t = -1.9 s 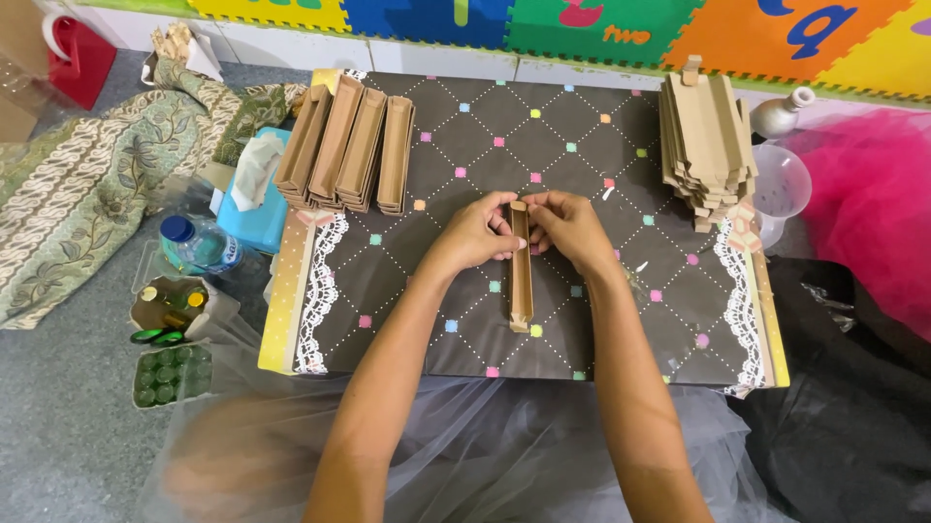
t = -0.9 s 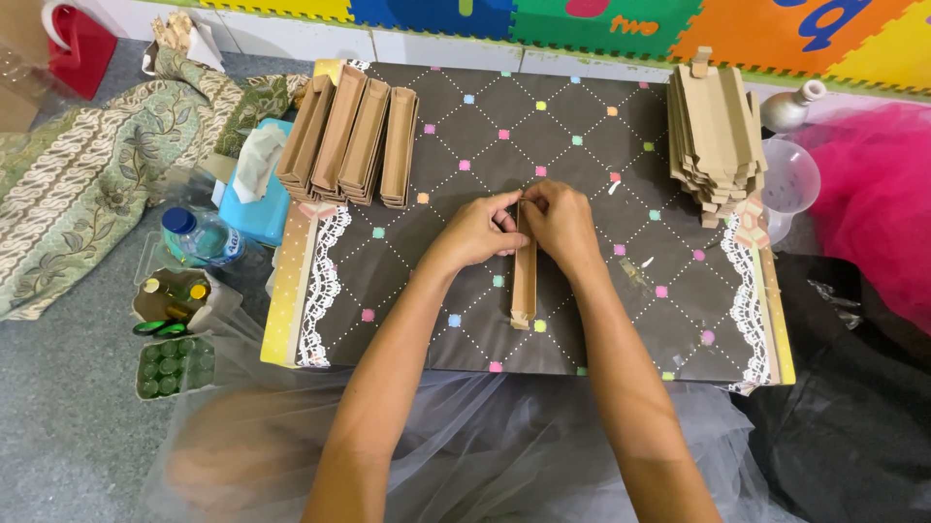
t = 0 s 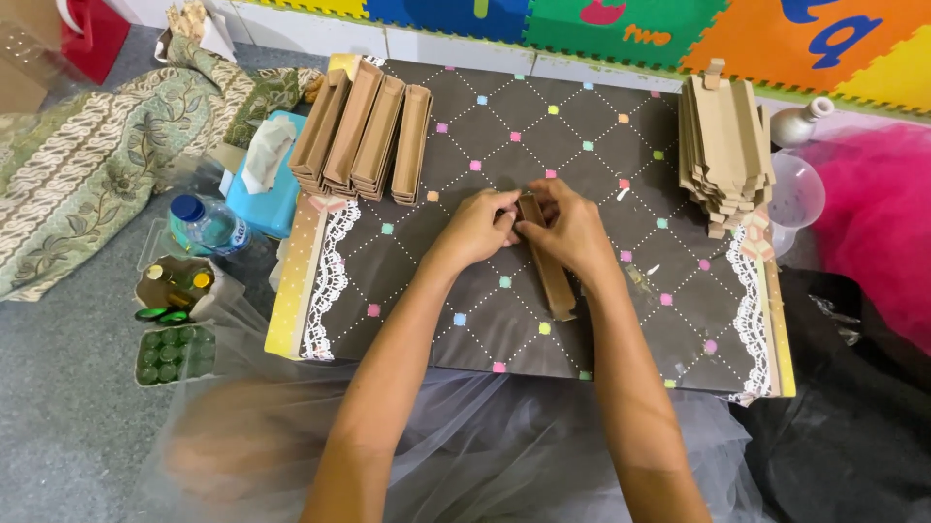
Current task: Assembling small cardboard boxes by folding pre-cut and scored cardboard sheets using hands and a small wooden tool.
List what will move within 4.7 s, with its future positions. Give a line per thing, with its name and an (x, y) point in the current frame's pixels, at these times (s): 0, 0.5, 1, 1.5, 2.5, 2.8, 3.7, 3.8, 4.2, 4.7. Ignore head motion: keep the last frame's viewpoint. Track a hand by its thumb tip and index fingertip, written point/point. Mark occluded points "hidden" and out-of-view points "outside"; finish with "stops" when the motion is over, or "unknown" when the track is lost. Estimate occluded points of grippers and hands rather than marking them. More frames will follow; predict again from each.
narrow brown cardboard box: (547, 259) (555, 213) (528, 202) (530, 229) (533, 261) (533, 262) (533, 264) (534, 265) (534, 265) (534, 253)
left hand: (510, 216)/(527, 194) (503, 220)/(513, 190) (512, 227)/(517, 193) (533, 245)/(538, 212) (523, 247)/(530, 206) (525, 247)/(528, 206) (527, 250)/(528, 208) (527, 250)/(528, 208) (528, 249)/(529, 207) (507, 218)/(522, 196)
right hand: (521, 228)/(529, 189) (538, 227)/(533, 216) (555, 201)/(560, 187) (547, 210)/(563, 191) (543, 211)/(544, 197) (543, 213)/(539, 203) (539, 218)/(537, 214) (534, 217)/(535, 210) (540, 218)/(537, 209) (527, 219)/(537, 196)

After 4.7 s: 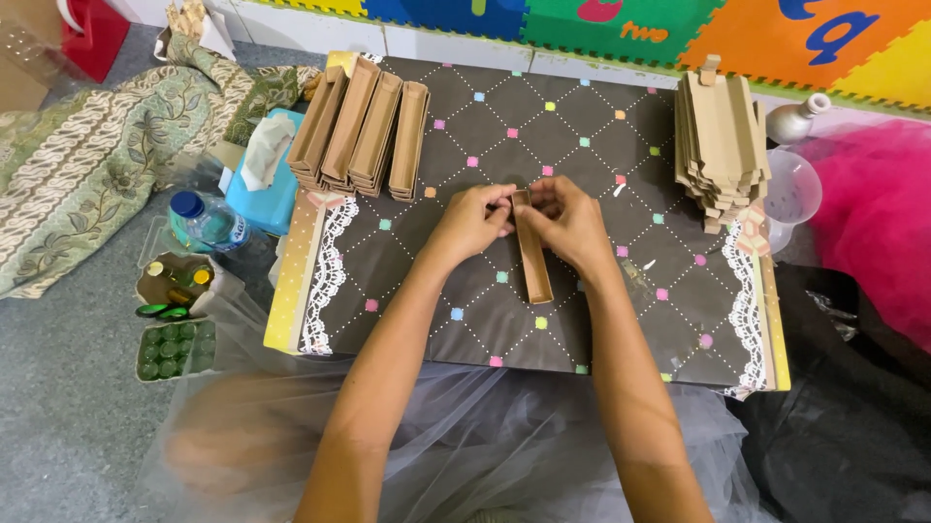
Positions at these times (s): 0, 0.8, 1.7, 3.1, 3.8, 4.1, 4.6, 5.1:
narrow brown cardboard box: (531, 248) (525, 208) (532, 203) (516, 183) (519, 207) (517, 207) (511, 208) (509, 179)
left hand: (504, 213)/(519, 192) (504, 219)/(503, 215) (503, 212)/(503, 210) (510, 211)/(509, 203) (507, 222)/(504, 217) (509, 222)/(505, 217) (509, 218)/(513, 213) (504, 212)/(508, 200)
right hand: (524, 214)/(534, 191) (535, 224)/(539, 216) (549, 218)/(555, 209) (516, 238)/(523, 214) (524, 224)/(528, 216) (527, 225)/(532, 218) (525, 228)/(532, 223) (520, 241)/(528, 230)

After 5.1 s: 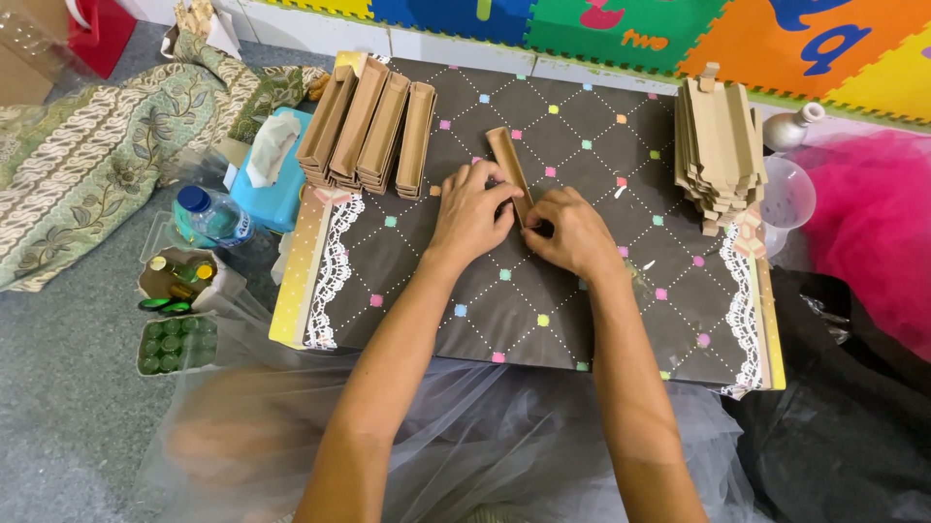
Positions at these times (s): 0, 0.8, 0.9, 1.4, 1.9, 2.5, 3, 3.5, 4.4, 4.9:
narrow brown cardboard box: (514, 177) (526, 201) (526, 202) (513, 201) (502, 195) (507, 201) (528, 202) (545, 204) (528, 206) (530, 206)
right hand: (524, 238)/(531, 228) (531, 215)/(534, 206) (537, 216)/(542, 208) (544, 224)/(546, 217) (545, 224)/(544, 213) (536, 226)/(541, 218) (547, 222)/(555, 217) stops

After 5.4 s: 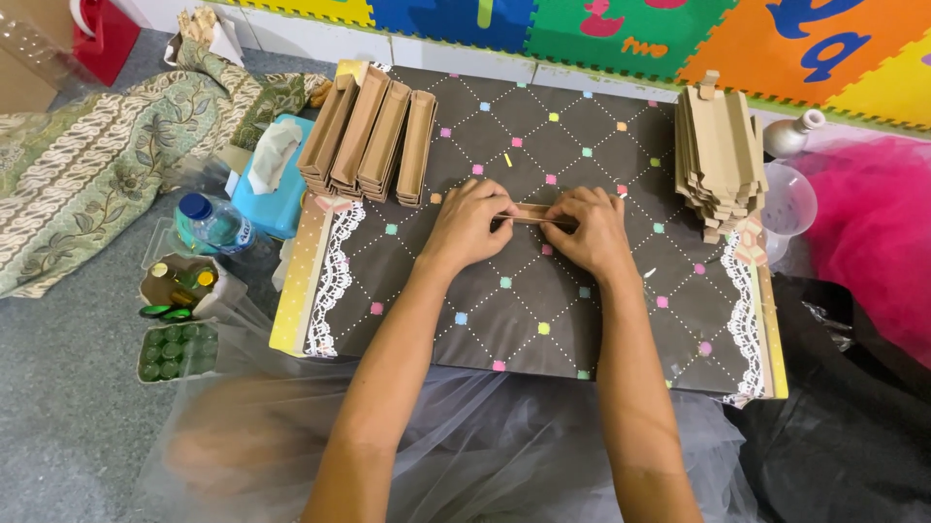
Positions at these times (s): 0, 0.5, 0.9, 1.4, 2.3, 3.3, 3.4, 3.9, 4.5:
left hand: (509, 225)/(510, 220) (512, 224)/(516, 218) (512, 224)/(519, 217) (504, 221)/(509, 215) (519, 236)/(521, 213) (498, 218)/(507, 213) (498, 219)/(507, 213) (486, 216)/(509, 181) (482, 213)/(486, 204)
right hand: (544, 231)/(551, 224) (544, 231)/(550, 225) (544, 231)/(549, 225) (544, 235)/(546, 229) (539, 230)/(534, 209) (573, 224)/(574, 205) (571, 223)/(574, 202) (565, 227)/(568, 220) (572, 228)/(578, 224)

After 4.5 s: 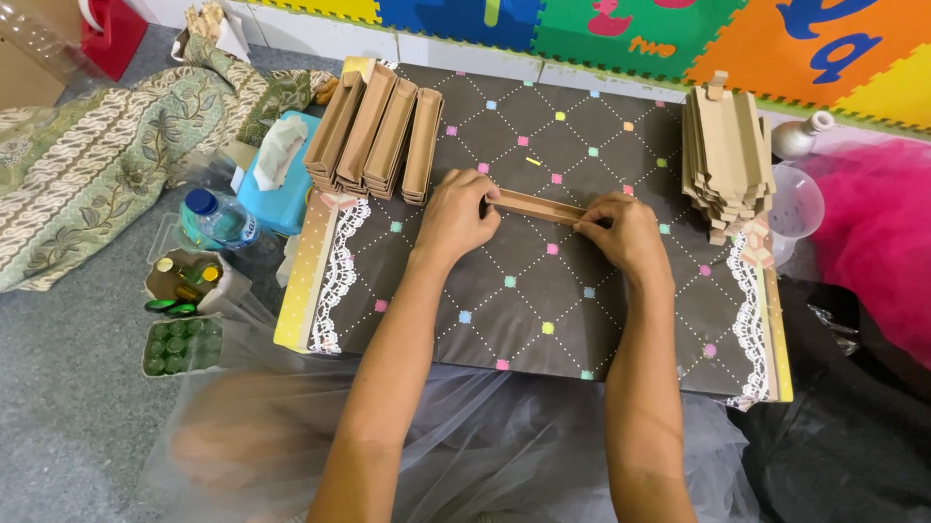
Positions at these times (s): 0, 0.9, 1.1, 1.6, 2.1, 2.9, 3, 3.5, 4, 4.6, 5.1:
narrow brown cardboard box: (538, 208) (535, 212) (529, 212) (518, 198) (524, 200) (533, 211) stops
left hand: (488, 212)/(491, 203) (505, 218)/(510, 215) (517, 225)/(516, 222) (517, 220)/(520, 212) (510, 219)/(518, 215) (504, 220)/(507, 216) (503, 218)/(504, 217) (494, 216)/(495, 216) (513, 221)/(514, 216) (523, 230)/(522, 226) (524, 230)/(525, 225)
right hand: (577, 228)/(583, 224) (552, 227)/(556, 219) (544, 228)/(546, 223) (530, 244)/(542, 232) (523, 259)/(530, 248) (551, 221)/(562, 212) (554, 225)/(562, 216) (569, 234)/(576, 211) (560, 231)/(569, 224) (578, 224)/(583, 210) (553, 230)/(553, 221)

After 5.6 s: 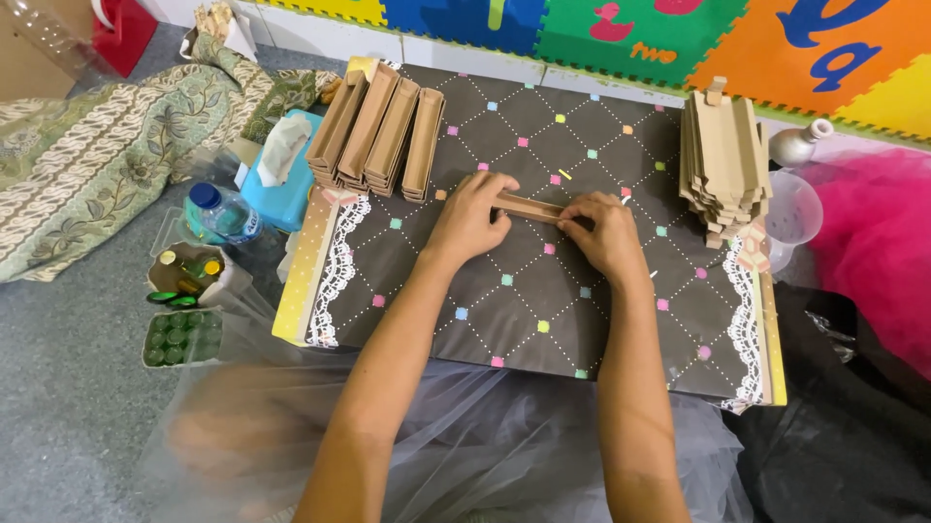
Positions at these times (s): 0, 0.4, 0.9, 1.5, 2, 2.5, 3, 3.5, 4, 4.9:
narrow brown cardboard box: (537, 209) (539, 209) (540, 210) (549, 230) (546, 232) (544, 229) (546, 234) (551, 230) (553, 228) (485, 165)
left hand: (500, 217)/(515, 189) (495, 219)/(514, 195) (505, 220)/(508, 213) (522, 231)/(516, 230) (537, 242)/(533, 238) (532, 242)/(529, 234) (533, 244)/(527, 239) (528, 236)/(523, 236) (517, 235)/(516, 235) (462, 212)/(466, 206)
right hand: (561, 224)/(564, 220) (560, 225)/(562, 219) (559, 225)/(563, 219) (563, 251)/(572, 243) (549, 243)/(553, 238) (548, 246)/(554, 238) (556, 249)/(563, 246) (568, 252)/(572, 245) (582, 243)/(582, 237) (576, 228)/(596, 211)

